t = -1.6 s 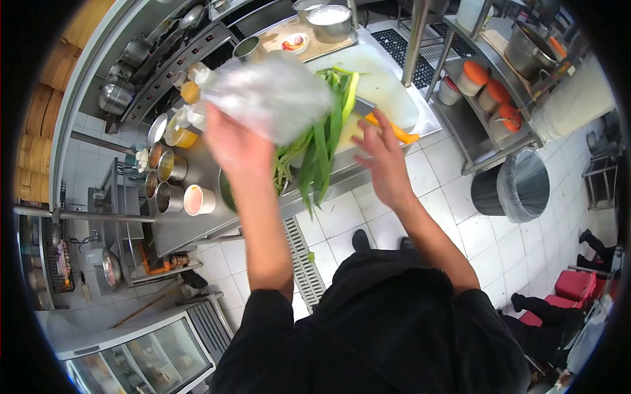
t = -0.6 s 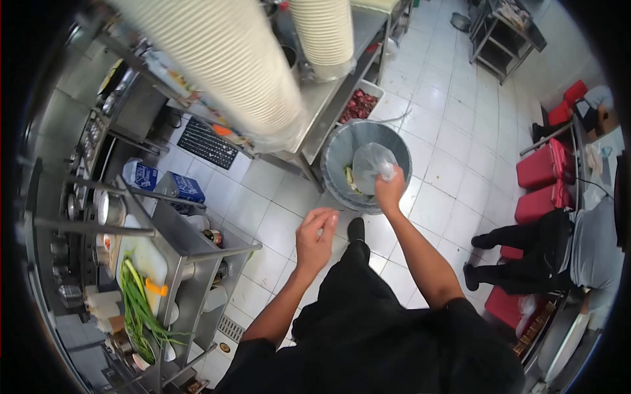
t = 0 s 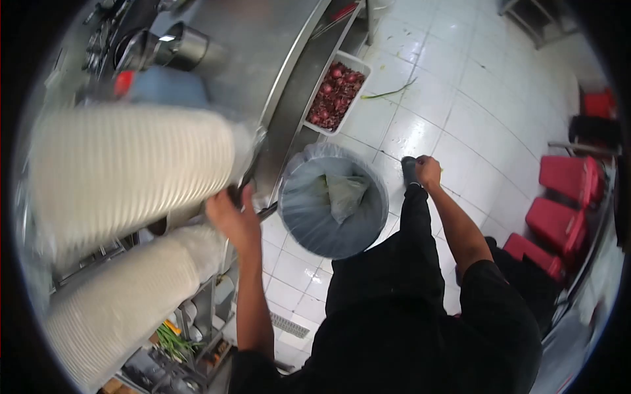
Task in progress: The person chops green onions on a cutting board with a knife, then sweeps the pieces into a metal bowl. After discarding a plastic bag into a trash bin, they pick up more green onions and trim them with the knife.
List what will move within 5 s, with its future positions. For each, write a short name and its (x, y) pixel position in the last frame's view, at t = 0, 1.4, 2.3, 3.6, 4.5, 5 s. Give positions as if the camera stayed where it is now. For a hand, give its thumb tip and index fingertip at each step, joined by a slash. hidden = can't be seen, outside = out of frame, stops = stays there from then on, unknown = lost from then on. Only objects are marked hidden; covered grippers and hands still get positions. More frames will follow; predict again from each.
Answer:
bunch of green onions: (173, 343) (173, 343) (173, 343) (161, 337) (153, 334) (160, 331)
single thin green onion: (389, 93) (391, 124) (254, 388) hidden hidden hidden
left hand: (245, 190)/(225, 183) (248, 189)/(246, 183) (252, 386)/(255, 377) (152, 339)/(150, 337) (137, 334)/(139, 333) (149, 331)/(149, 329)
right hand: (419, 163)/(417, 161) (404, 135)/(396, 122) (268, 390)/(262, 388) (149, 319)/(144, 310) (149, 322)/(149, 316) (148, 322)/(149, 315)

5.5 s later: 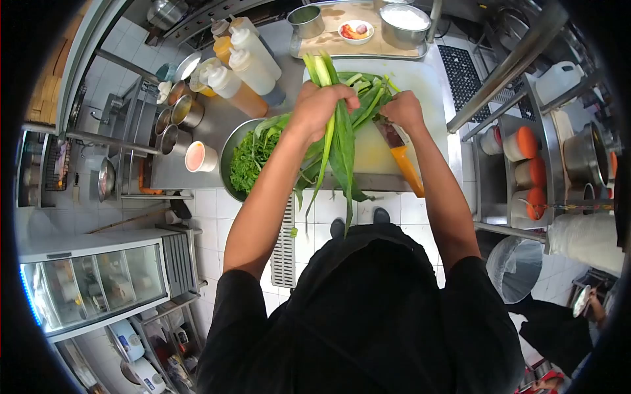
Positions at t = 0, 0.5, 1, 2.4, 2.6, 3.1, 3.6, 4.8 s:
bunch of green onions: (335, 118) (319, 123) (345, 121) (335, 123) (343, 120) (315, 127) (310, 137) (277, 153)
left hand: (353, 92)/(351, 97) (348, 95)/(339, 98) (356, 103)/(346, 99) (366, 110)/(355, 99) (371, 100)/(363, 93) (338, 97)/(332, 93) (324, 111)/(321, 112) (302, 136)/(287, 120)
right hand: (379, 109)/(392, 110) (395, 107)/(404, 95) (536, 252)/(545, 264) (381, 87)/(385, 92) (370, 71)/(368, 73) (406, 92)/(407, 91) (366, 118)/(371, 121) (386, 118)/(389, 113)

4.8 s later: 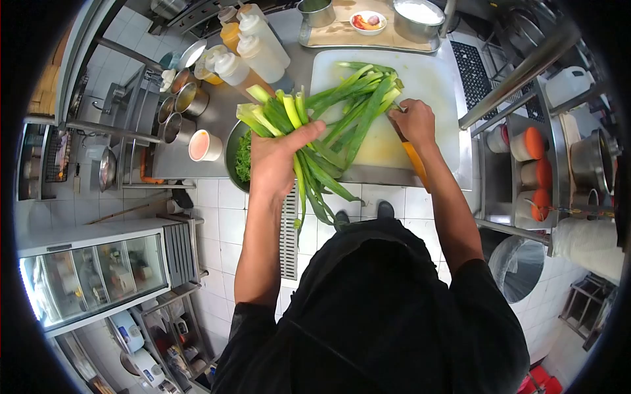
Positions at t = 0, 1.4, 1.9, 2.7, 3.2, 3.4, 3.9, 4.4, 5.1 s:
bunch of green onions: (294, 143) (270, 175) (289, 174) (323, 161) (334, 155) (331, 160) (358, 135) (332, 126) (328, 128)
left hand: (317, 125)/(302, 108) (290, 164)/(274, 132) (307, 162)/(296, 145) (344, 159)/(338, 143) (352, 152)/(349, 142) (352, 155)/(348, 147) (373, 136)/(367, 122) (352, 120)/(345, 111) (351, 114)/(336, 98)
right hand: (399, 111)/(401, 106) (369, 106)/(373, 105) (403, 79)/(404, 75) (489, 109)/(486, 108) (535, 224)/(533, 221) (422, 118)/(428, 112) (397, 114)/(396, 107) (389, 76)/(397, 82) (349, 133)/(348, 127)

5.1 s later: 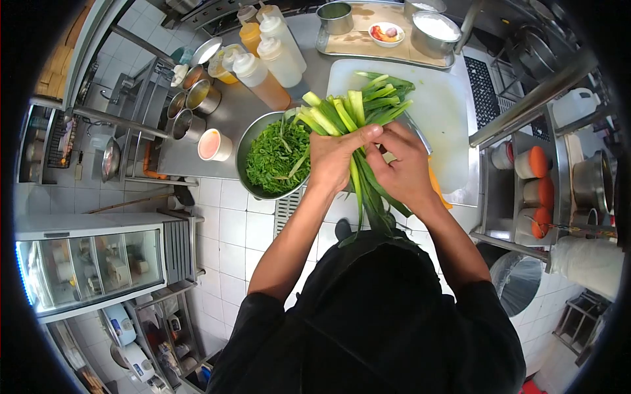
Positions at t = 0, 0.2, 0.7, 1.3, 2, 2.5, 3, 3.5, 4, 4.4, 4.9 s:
bunch of green onions: (351, 140) (331, 149) (331, 155) (326, 164) (336, 159) (315, 170) (227, 220) (212, 219) (241, 186) (260, 184) (190, 277)
green onion leaf scrap: hidden hidden (378, 77) (387, 80) (467, 90) (549, 290) hidden hidden hidden hidden hidden
left hand: (375, 128)/(361, 111) (349, 131)/(335, 120) (355, 139)/(342, 124) (355, 154)/(341, 137) (360, 153)/(343, 129) (305, 147)/(302, 124) (215, 216)/(203, 178) (214, 213)/(200, 174) (255, 163)/(242, 139) (271, 167)/(248, 142) (182, 283)/(164, 259)
right hand: (370, 146)/(370, 140) (384, 128)/(381, 125) (418, 96)/(421, 100) (410, 84)/(422, 91) (486, 86)/(482, 85) (558, 303)/(556, 307) (383, 101)/(375, 93) (366, 71)/(377, 69) (351, 8)/outside (258, 153)/(258, 143) (298, 166)/(310, 158)

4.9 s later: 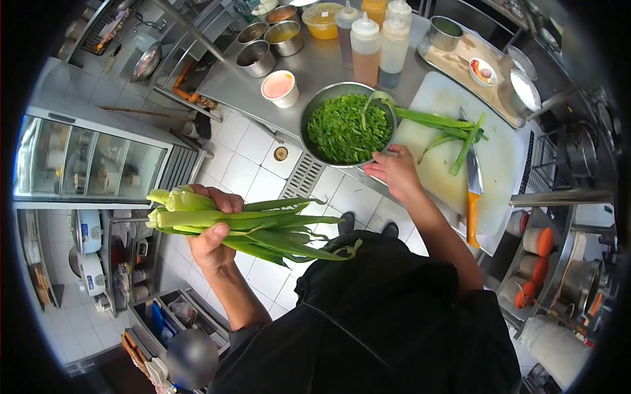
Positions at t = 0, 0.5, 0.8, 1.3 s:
bunch of green onions: (235, 223) (225, 211) (256, 179) (406, 161)
metal bowl of chopped greens: (348, 124) (340, 108) stops
left hand: (224, 228)/(204, 187) (216, 212)/(198, 173) (272, 183)/(256, 137) (435, 169)/(429, 149)
right hand: (374, 150)/(383, 147) (458, 113)/(461, 117) (477, 117)/(484, 126) (430, 148)/(435, 148)

